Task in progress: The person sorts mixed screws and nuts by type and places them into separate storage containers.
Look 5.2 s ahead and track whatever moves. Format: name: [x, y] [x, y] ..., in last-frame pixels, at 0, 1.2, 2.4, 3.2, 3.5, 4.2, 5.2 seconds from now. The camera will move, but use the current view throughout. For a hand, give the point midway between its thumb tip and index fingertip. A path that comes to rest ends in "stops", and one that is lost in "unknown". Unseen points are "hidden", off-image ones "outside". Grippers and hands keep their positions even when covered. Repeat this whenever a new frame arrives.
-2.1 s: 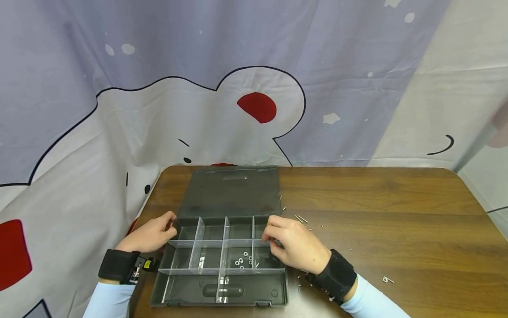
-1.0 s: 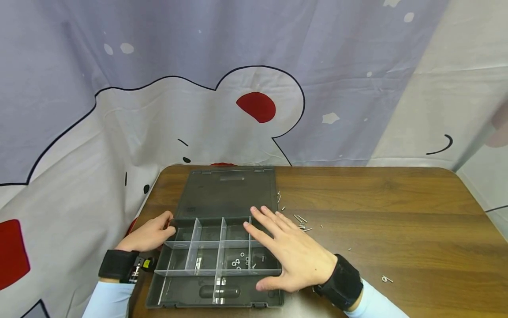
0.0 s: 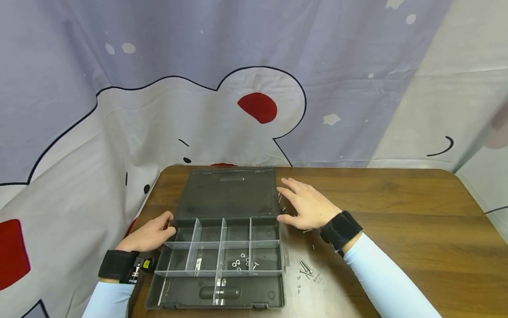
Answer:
short silver screw: [283, 209] [285, 208] [300, 213] [273, 230] [265, 241] hidden [274, 266]
right hand: [276, 201] [281, 207] [301, 211] [272, 231] [266, 241] [255, 235] [275, 212]

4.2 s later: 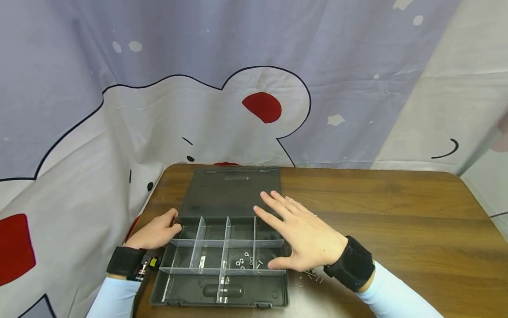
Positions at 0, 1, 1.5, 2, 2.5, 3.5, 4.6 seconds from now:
short silver screw: hidden [282, 208] [282, 207] [290, 207] [290, 218] hidden hidden
right hand: [258, 234] [278, 211] [284, 211] [293, 210] [288, 220] [268, 250] [347, 265]

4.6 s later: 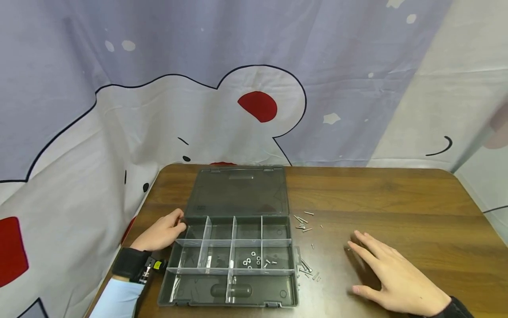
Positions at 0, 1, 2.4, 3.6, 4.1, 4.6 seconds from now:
silver hex nut: hidden [382, 277] [293, 224] [276, 226] stops
right hand: [344, 263] [373, 277] [292, 224] [277, 207] [303, 200] [313, 204]

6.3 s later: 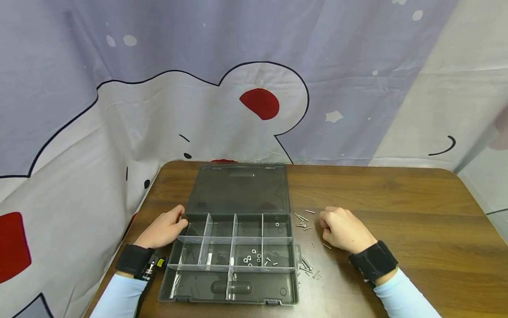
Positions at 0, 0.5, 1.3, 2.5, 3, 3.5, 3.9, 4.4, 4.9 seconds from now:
tiny silver screw: [322, 225] [303, 246] [276, 288] [271, 280] stops
tiny silver screw: [350, 248] [350, 248] [350, 248] [350, 248] [350, 248] [348, 250] [345, 249] [318, 258] [285, 283]
right hand: [324, 227] [307, 246] [284, 288] [306, 247] [342, 248] [345, 252] [347, 252] [323, 263] [290, 281]

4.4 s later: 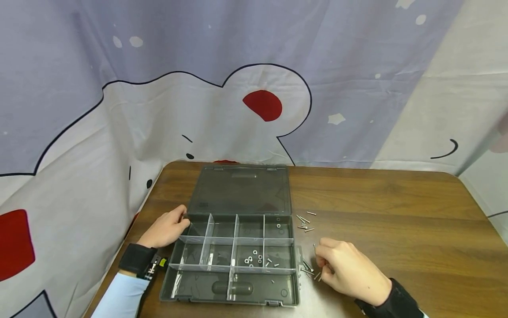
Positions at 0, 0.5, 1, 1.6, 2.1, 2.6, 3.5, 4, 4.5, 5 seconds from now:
tiny silver screw: [319, 260] [286, 284] [282, 288] [283, 288] hidden hidden hidden hidden hidden hidden
small silver fasteners: [317, 276] hidden hidden hidden hidden hidden [318, 277] [304, 279] [305, 281] [310, 278]
right hand: [324, 264] [292, 282] [287, 284] [278, 285] [280, 272] [297, 252] [313, 278] [299, 276] [302, 279] [304, 277]

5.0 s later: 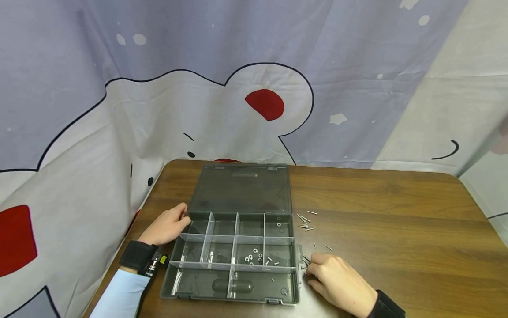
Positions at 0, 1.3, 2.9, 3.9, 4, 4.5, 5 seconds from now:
right hand: [304, 276] [313, 273] [283, 272] [303, 281] [302, 284] [303, 291] [308, 291]

